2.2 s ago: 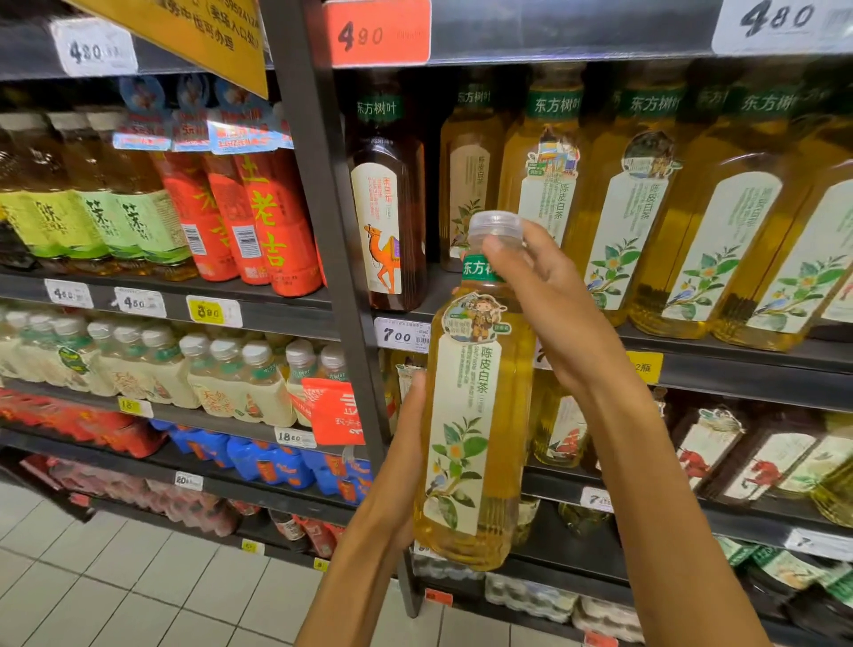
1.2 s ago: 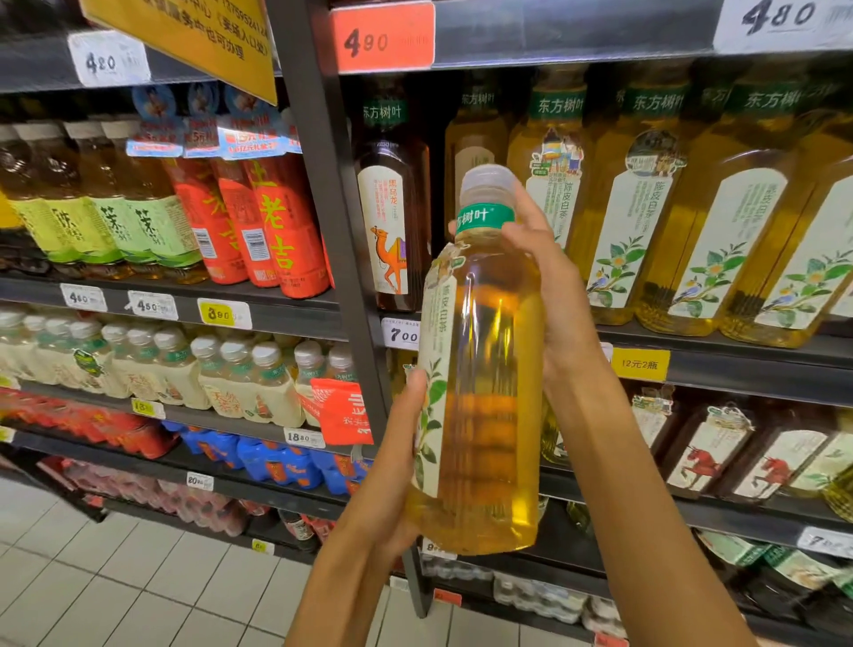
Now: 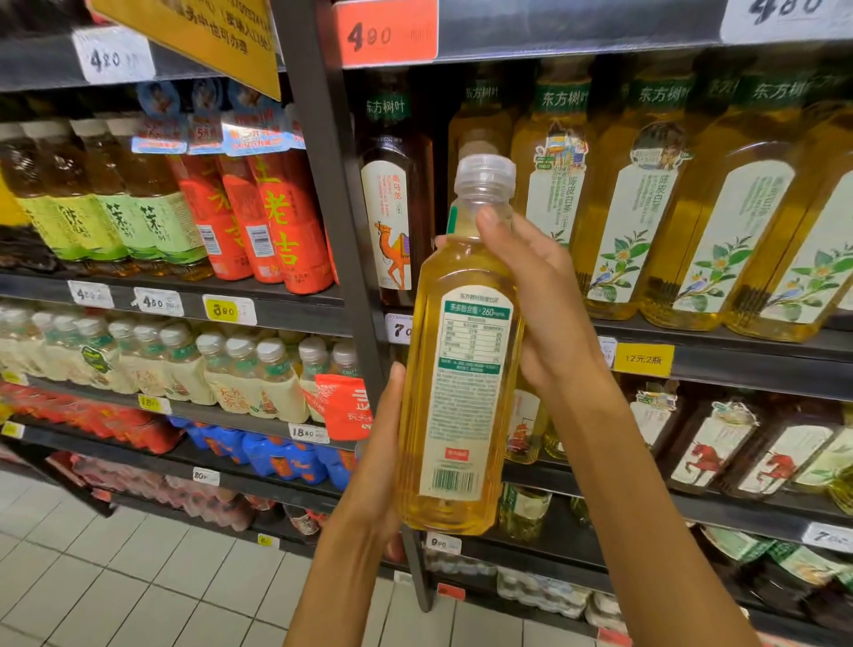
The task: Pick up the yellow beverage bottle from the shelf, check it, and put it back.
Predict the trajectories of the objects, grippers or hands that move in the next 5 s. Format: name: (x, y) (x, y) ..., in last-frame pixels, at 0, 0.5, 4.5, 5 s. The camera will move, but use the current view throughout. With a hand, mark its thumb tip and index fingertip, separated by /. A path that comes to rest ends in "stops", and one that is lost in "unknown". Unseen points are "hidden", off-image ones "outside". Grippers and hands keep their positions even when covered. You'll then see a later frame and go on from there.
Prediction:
yellow tea bottle with green neck band: (462, 360) (483, 369) (504, 386) (514, 388)
right hand: (476, 221)/(459, 209) (495, 206)/(458, 209) (564, 208)/(524, 226) (561, 231)/(523, 239)

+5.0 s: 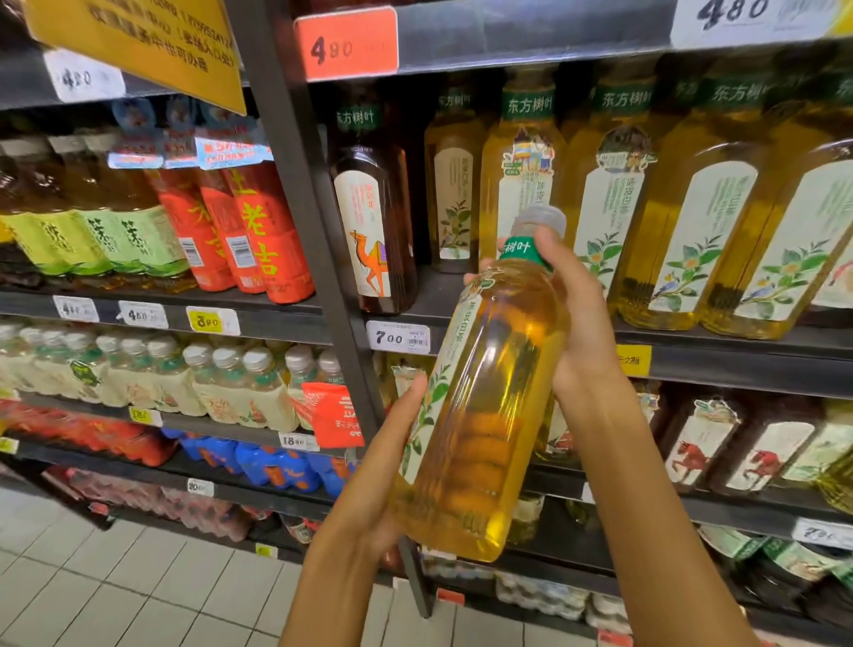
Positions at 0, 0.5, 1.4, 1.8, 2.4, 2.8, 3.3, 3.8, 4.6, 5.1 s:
yellow tea bottle with green neck band: (486, 394) (485, 386) (477, 378) (489, 378) (468, 346) (451, 296) (434, 255) (424, 234) (429, 214) (439, 207)
right hand: (525, 236)/(493, 244) (530, 211)/(504, 230) (510, 200)/(474, 230) (524, 202)/(474, 223) (484, 196)/(456, 205) (450, 177)/(458, 158) (432, 140)/(425, 138) (419, 119)/(428, 152) (431, 127)/(443, 122) (423, 199)/(456, 140)

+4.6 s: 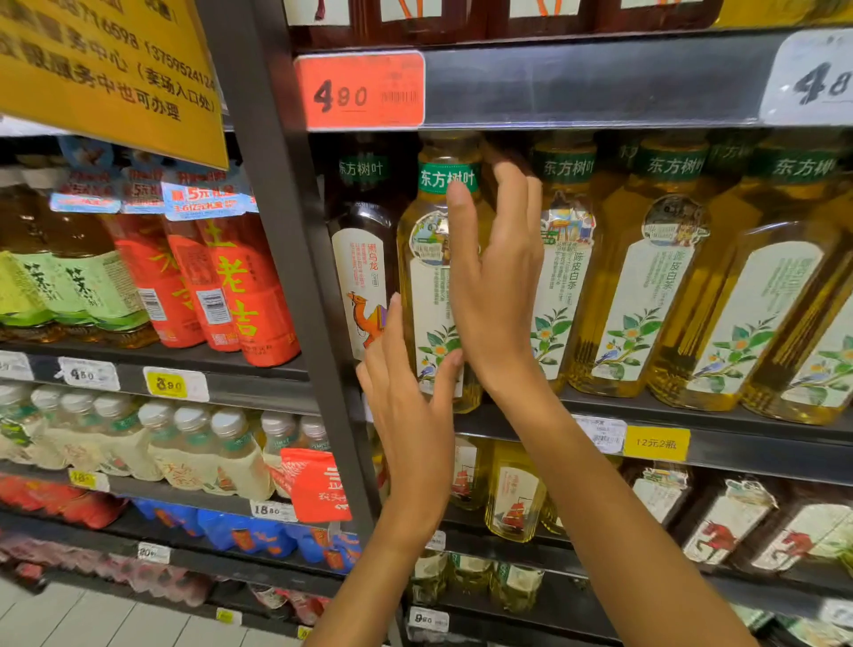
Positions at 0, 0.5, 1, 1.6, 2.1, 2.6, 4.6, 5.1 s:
yellow tea bottle with green neck band: (444, 280) (458, 271) stops
yellow tea bottle with green neck band: (560, 267) (560, 267) (560, 267) (573, 292) (581, 366) (594, 460) (570, 542) (591, 527)
left hand: (459, 343)/(394, 291) (461, 382)/(395, 318) (483, 350)/(407, 313) (519, 372)/(485, 324) (552, 452)/(524, 383) (508, 484)/(543, 445) (522, 556)/(557, 505) unknown
right hand: (457, 189)/(466, 181) (442, 268)/(483, 203) (552, 239)/(568, 199) (542, 154)/(588, 200) (588, 187)/(586, 181) (592, 229)/(555, 239) (580, 262)/(537, 299) unknown

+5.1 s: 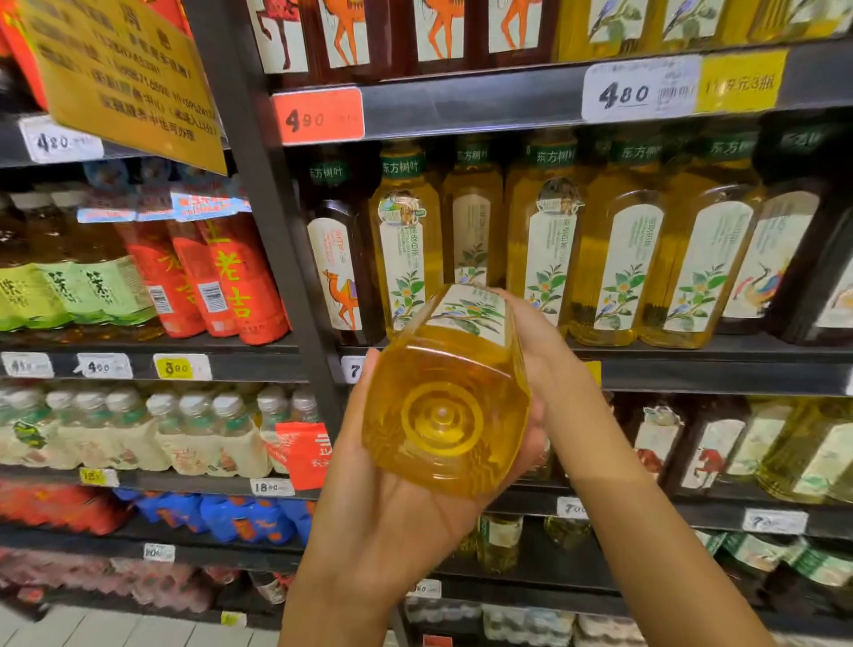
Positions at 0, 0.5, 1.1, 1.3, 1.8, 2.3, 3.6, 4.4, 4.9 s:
yellow tea bottle with green neck band: (473, 369) (483, 350) (480, 333) (483, 336) (499, 348) (485, 346) (496, 352) (503, 371) (507, 376)

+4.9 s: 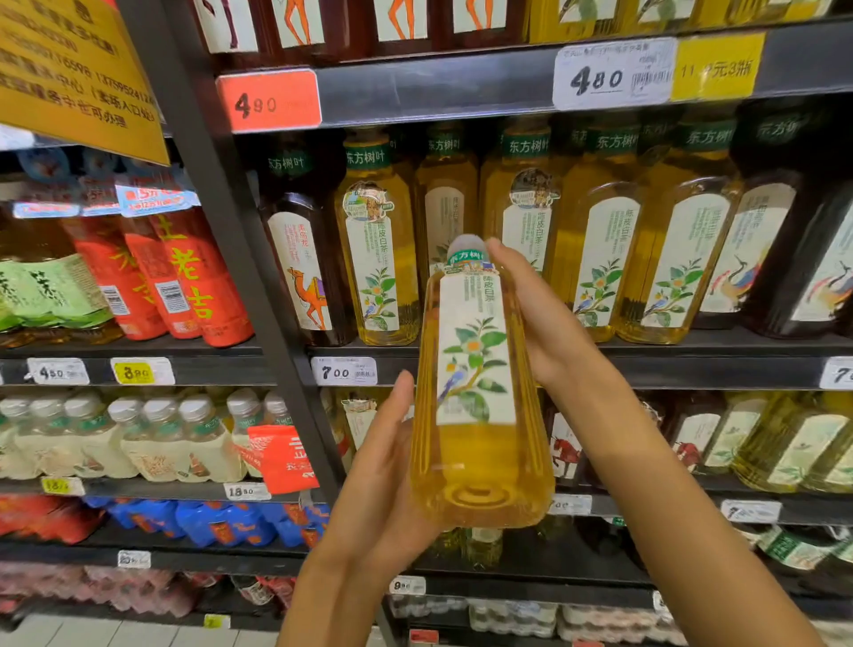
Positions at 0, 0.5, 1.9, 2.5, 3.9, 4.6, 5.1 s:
yellow tea bottle with green neck band: (477, 380) (479, 365) (451, 251) (449, 232) stops
yellow tea bottle with green neck band: (525, 220) (525, 220) (525, 220) (525, 220) (526, 228) (531, 296) (507, 362)
left hand: (432, 389)/(496, 376) (467, 414)/(489, 386) (459, 290)/(419, 255) (482, 311)/(415, 260) (512, 338)/(486, 287) (543, 404)/(498, 322) (456, 373)/(499, 371)
right hand: (477, 242)/(441, 266) (476, 219)/(449, 238) (443, 152)/(461, 161) (447, 165)/(477, 163) (510, 152)/(538, 172) (529, 172)/(549, 152) (511, 198)/(502, 191)

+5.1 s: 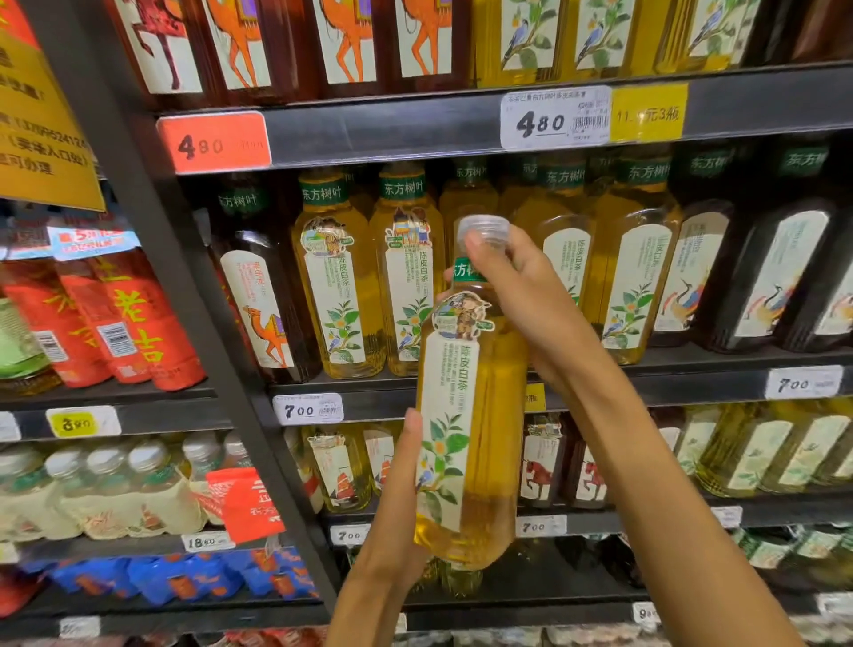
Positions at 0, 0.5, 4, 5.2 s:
yellow tea bottle with green neck band: (471, 400) (453, 399) (459, 402) (442, 406)
left hand: (421, 410)/(466, 404) (396, 408)/(470, 451) (393, 462)/(449, 453) (386, 406)/(436, 385)
right hand: (467, 235)/(459, 225) (476, 229)/(453, 240) (475, 212)/(438, 238) (470, 294)/(414, 255)

